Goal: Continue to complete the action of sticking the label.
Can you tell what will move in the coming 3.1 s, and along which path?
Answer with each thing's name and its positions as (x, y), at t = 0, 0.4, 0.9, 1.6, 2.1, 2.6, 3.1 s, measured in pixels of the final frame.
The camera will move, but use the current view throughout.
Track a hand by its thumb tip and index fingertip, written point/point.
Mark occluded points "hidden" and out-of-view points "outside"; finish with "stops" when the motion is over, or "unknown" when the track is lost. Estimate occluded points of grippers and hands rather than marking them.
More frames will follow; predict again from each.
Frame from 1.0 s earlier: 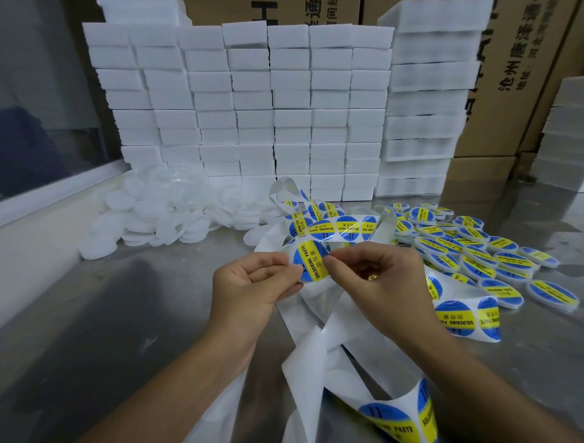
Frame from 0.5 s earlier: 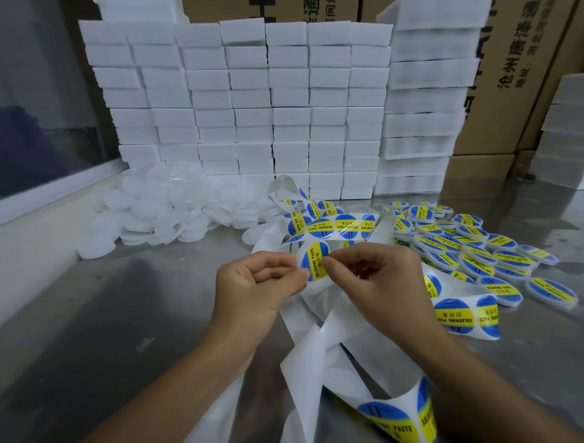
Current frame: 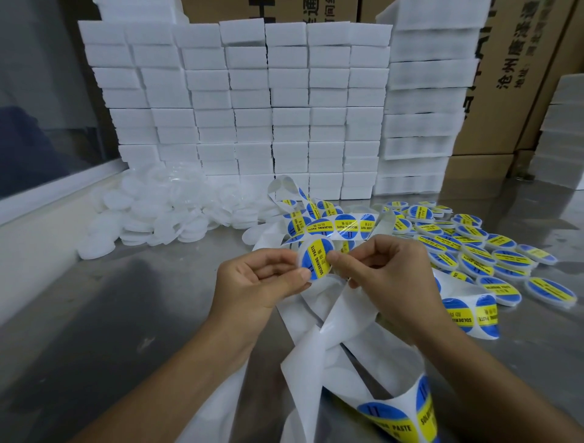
round white plastic lid with blue and yellow label: (316, 258) (314, 250) (315, 256) (331, 271) (306, 263) (311, 265) (427, 218)
left hand: (313, 276)/(303, 258) (301, 266)/(308, 240) (311, 274)/(313, 239) (321, 278)/(330, 251) (292, 260)/(297, 249) (299, 259)/(299, 254) (281, 255)/(288, 259)
right hand: (329, 253)/(341, 261) (310, 267)/(321, 234) (321, 254)/(323, 244) (325, 251)/(352, 271) (306, 280)/(316, 249) (297, 293)/(310, 237) (413, 223)/(425, 216)

